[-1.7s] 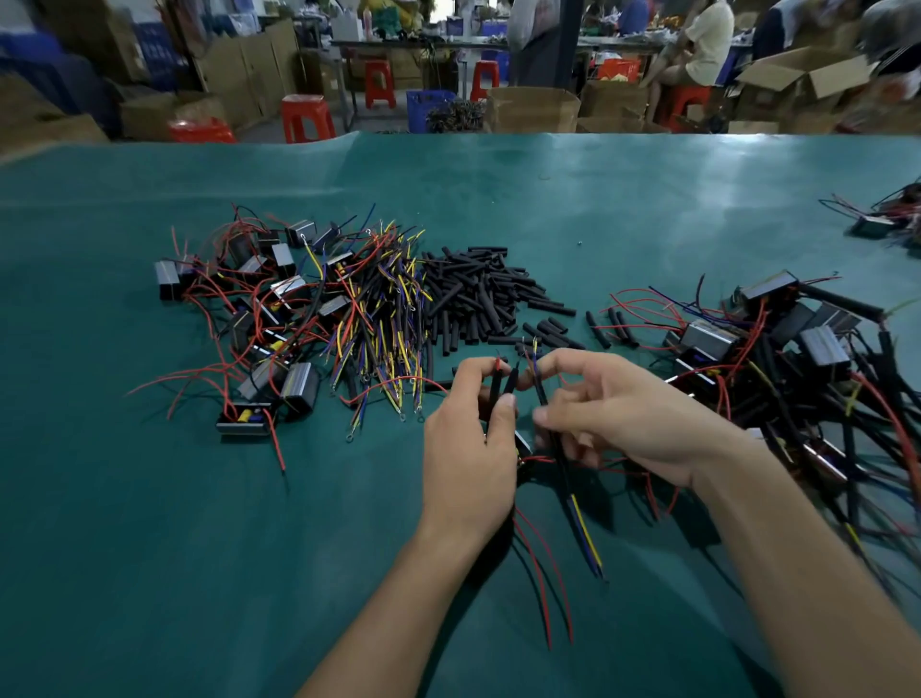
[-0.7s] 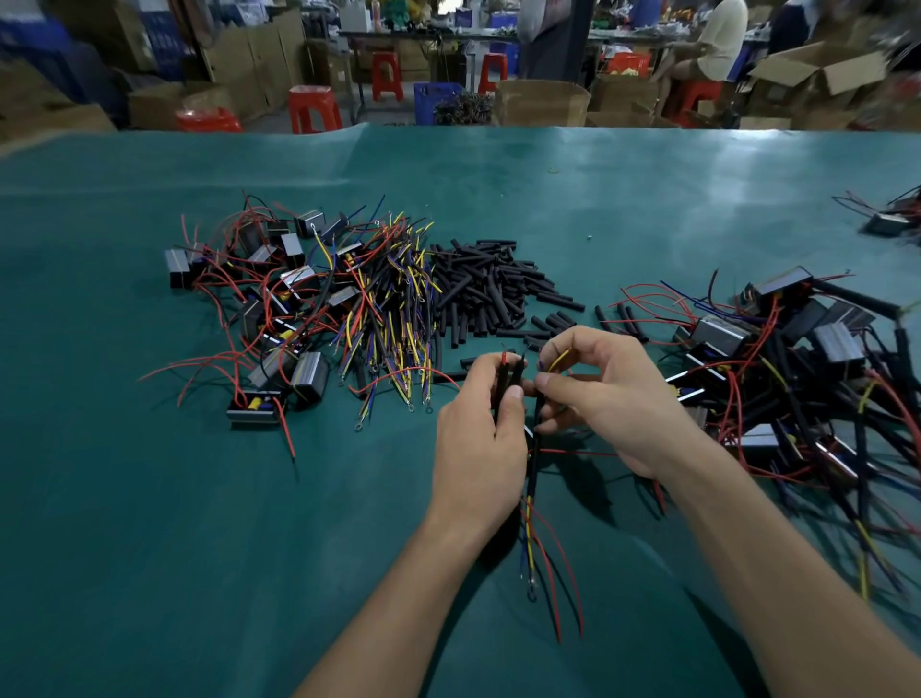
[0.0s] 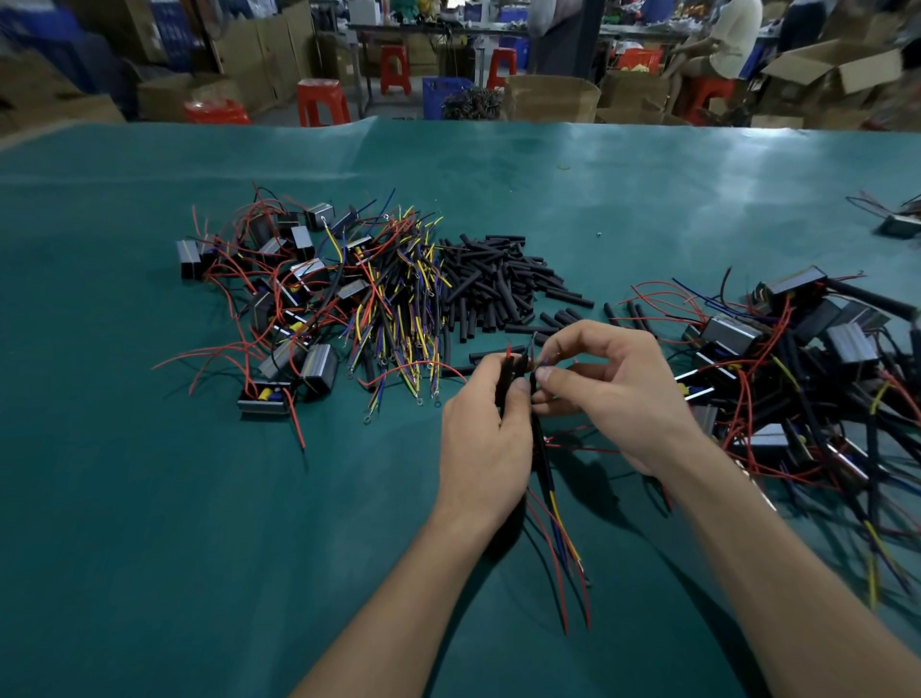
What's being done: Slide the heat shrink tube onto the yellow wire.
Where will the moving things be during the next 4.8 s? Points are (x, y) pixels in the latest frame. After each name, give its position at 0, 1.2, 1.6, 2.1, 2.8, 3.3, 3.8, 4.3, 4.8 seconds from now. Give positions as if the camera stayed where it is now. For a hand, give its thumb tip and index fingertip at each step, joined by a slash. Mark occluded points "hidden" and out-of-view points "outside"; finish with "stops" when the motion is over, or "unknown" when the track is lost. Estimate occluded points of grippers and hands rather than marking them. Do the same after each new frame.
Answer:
black cable with yellow and blue wires: (541, 458) (535, 469) (537, 456) (541, 459) (541, 461) (533, 465) (531, 471) stops
black heat shrink tube: (505, 374) (509, 375) (521, 379) (522, 378) (535, 383) (528, 384) stops
left hand: (517, 379)/(530, 375) (520, 382)/(533, 378) (532, 389)/(543, 378) (535, 387)/(546, 376) (547, 392)/(560, 380) (539, 387)/(552, 369) (554, 390)/(554, 369) (548, 385)/(556, 377) (551, 383)/(557, 382)
right hand: (537, 374)/(543, 371) (541, 371)/(549, 361) (554, 366)/(557, 366) (573, 374)/(576, 378) (560, 375)/(566, 374) (556, 371)/(559, 372) (555, 381)/(550, 374) (555, 376)/(555, 376) (550, 387)/(554, 381)

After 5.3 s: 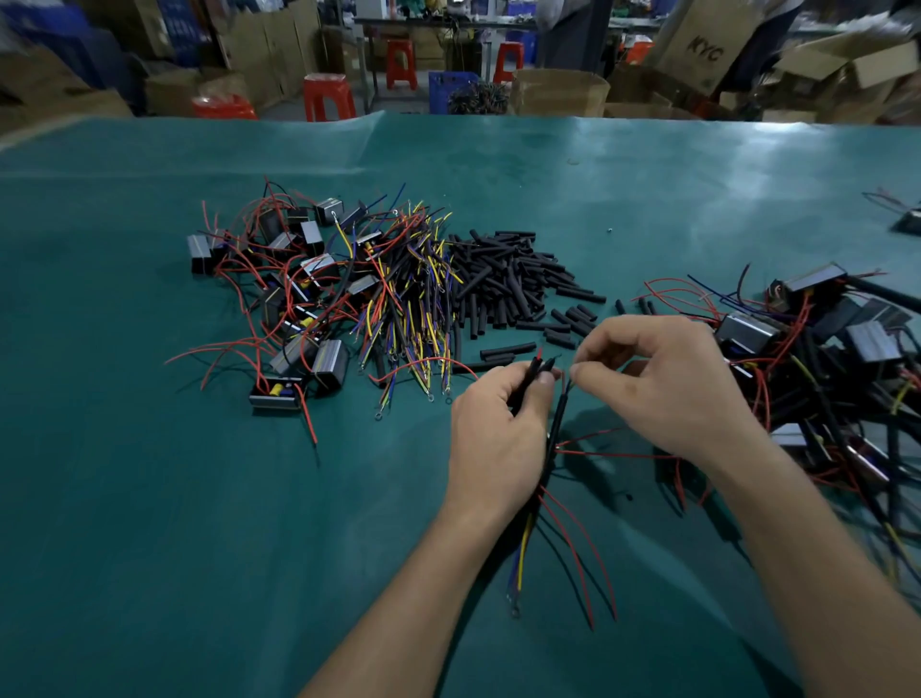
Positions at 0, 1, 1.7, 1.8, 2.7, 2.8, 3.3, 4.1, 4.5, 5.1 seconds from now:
right hand: (576, 368)/(581, 377) (567, 364)/(565, 365) (562, 378)/(559, 365) (565, 375)/(559, 357) (568, 385)/(572, 394) (587, 388)/(563, 370) (556, 378)/(556, 378) (562, 380)/(557, 360) (558, 380)/(567, 385) (568, 372)/(562, 362)

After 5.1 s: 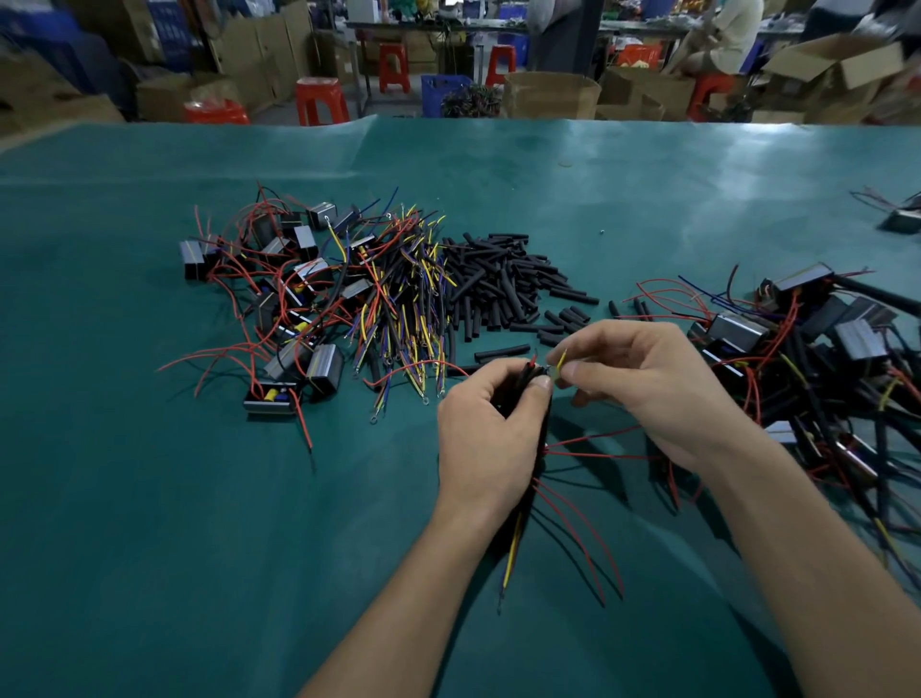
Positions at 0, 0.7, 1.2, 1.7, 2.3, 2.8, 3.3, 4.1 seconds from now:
black cable with yellow and blue wires: (537, 468) (536, 468) (547, 461) (541, 464) (539, 486) (538, 491) (539, 499) (530, 494)
left hand: (544, 378)/(552, 375) (539, 373)/(547, 378) (544, 374)/(554, 373) (540, 373)/(553, 369) (546, 377)/(558, 362) (544, 381)/(552, 363) (543, 381)/(551, 370) (525, 367)/(532, 361)
right hand: (561, 373)/(555, 363) (550, 376)/(551, 366) (561, 365)/(559, 361) (571, 369)/(575, 357) (566, 373)/(561, 366) (559, 374)/(557, 370) (556, 381)/(564, 368) (540, 353)/(541, 351)

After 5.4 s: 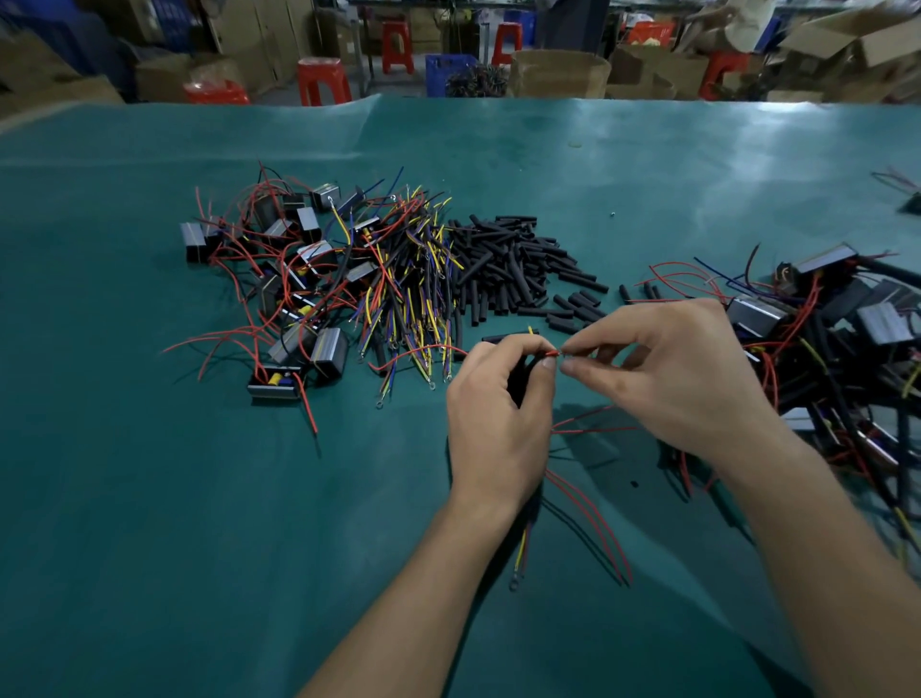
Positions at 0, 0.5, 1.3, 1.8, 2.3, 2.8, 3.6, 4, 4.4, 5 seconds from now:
black cable with yellow and blue wires: (543, 482) (548, 479) (547, 463) (548, 465) (613, 449) (664, 411) (666, 417) (661, 424) stops
metal driver module with red wires: (548, 435) (556, 438) (555, 444) (557, 446) (557, 451) (559, 462) (543, 463) (537, 464) stops
black heat shrink tube: (522, 370) (537, 376) (536, 358) (542, 361) (547, 362) (568, 372) stops
left hand: (547, 358)/(556, 349) (558, 365)/(570, 353) (536, 369)/(535, 342) (546, 370)/(548, 350) (549, 374)/(554, 357) (566, 383)/(572, 370) (565, 398)/(556, 385) (555, 388)/(556, 382) (563, 385)/(564, 377) (565, 388)/(564, 380)
right hand: (565, 362)/(564, 351) (573, 360)/(581, 378) (568, 352)/(541, 335) (566, 340)/(559, 343) (565, 334)/(566, 349) (589, 343)/(601, 343) (593, 369)/(596, 353) (585, 372)/(591, 357) (589, 366)/(593, 347) (592, 378)/(600, 345)

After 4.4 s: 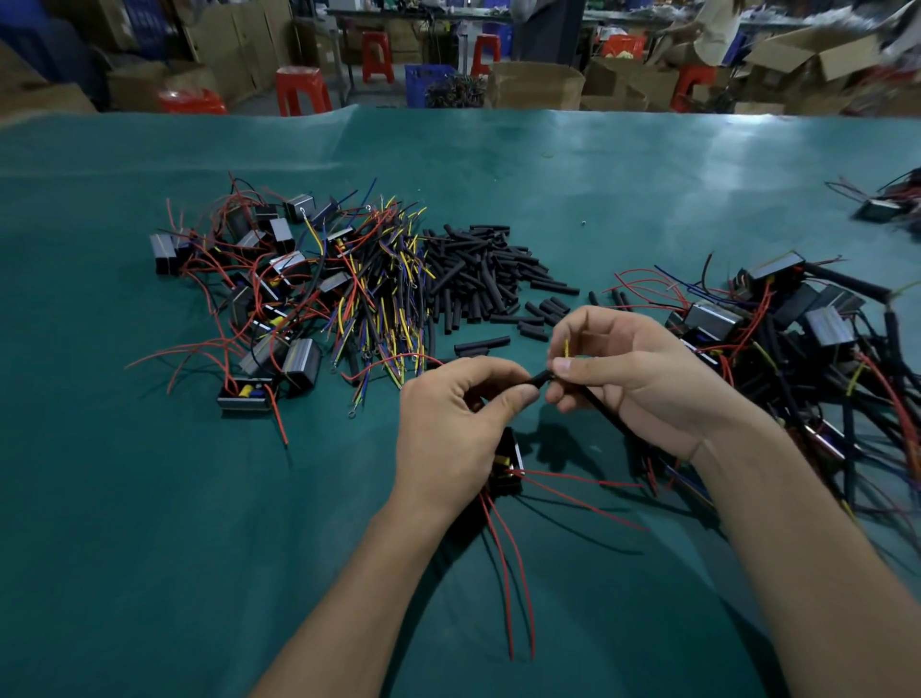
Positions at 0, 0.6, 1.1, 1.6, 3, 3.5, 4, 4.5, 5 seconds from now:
black cable with yellow and blue wires: (622, 426) (624, 431) (620, 442) (620, 443) (630, 447) (631, 447) (626, 455) (623, 468) (629, 468)
black heat shrink tube: (538, 380) (539, 383) (537, 383) (531, 391) (534, 399) (543, 400) (539, 396) stops
left hand: (531, 390)/(530, 382) (532, 394)/(531, 385) (532, 394)/(528, 387) (517, 400)/(535, 379) (512, 409)/(527, 395) (510, 408)/(522, 401) (505, 404)/(510, 397) (509, 402)/(513, 395) (518, 403)/(529, 381)
right hand: (553, 372)/(557, 353) (557, 383)/(564, 351) (555, 389)/(559, 360) (557, 382)/(559, 360) (552, 409)/(559, 378) (565, 409)/(593, 378) (556, 400)/(573, 378) (570, 401)/(591, 371) (568, 390)/(587, 365)

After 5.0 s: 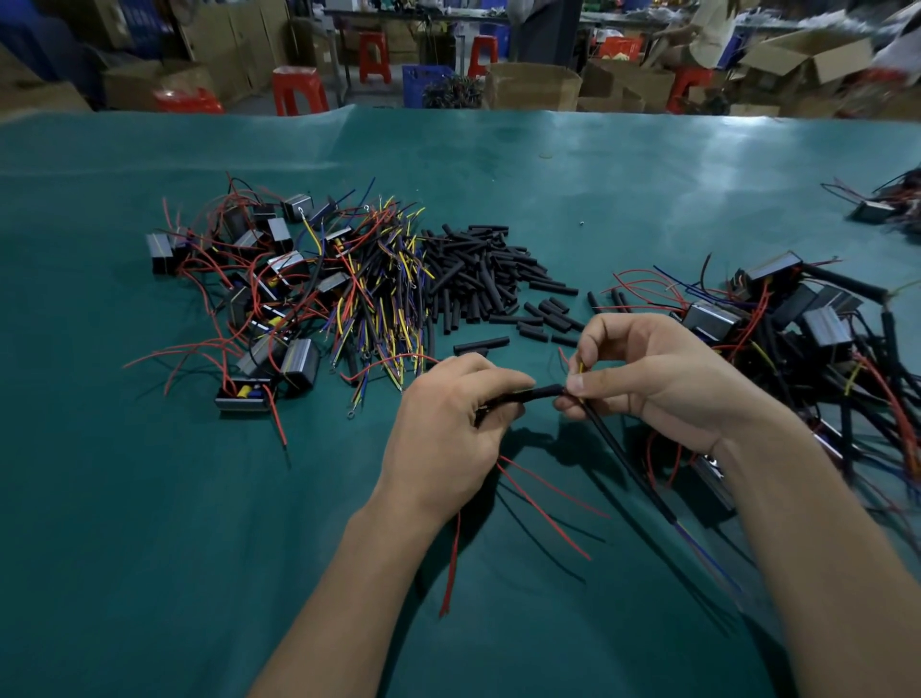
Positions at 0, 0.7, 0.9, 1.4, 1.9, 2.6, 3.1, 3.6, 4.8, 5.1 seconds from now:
black cable with yellow and blue wires: (629, 468) (608, 471) (605, 467) (610, 463) (621, 439) (621, 436) (623, 440) (615, 462) (636, 466) (644, 466)
metal driver module with red wires: (491, 462) (496, 465) (491, 463) (494, 466) (494, 466) (499, 466) (505, 468) (500, 471) (485, 453) (489, 443)
black heat shrink tube: (543, 391) (537, 390) (526, 383) (532, 386) (529, 382) (533, 381) (538, 385) (520, 390) stops
left hand: (517, 403)/(529, 381) (529, 391)/(533, 378) (518, 385)/(522, 374) (518, 391)/(526, 375) (517, 388)/(522, 374) (517, 388)/(525, 373) (515, 390)/(529, 378) (529, 397)/(528, 377) (506, 399)/(501, 388) (503, 398)/(499, 392)
right hand: (567, 390)/(587, 365) (550, 390)/(571, 369) (552, 397)/(543, 362) (549, 399)/(540, 367) (548, 385)/(549, 375) (547, 389)/(552, 380) (545, 395)/(551, 383) (539, 400)/(537, 377) (519, 400)/(520, 386) (525, 400)/(528, 388)

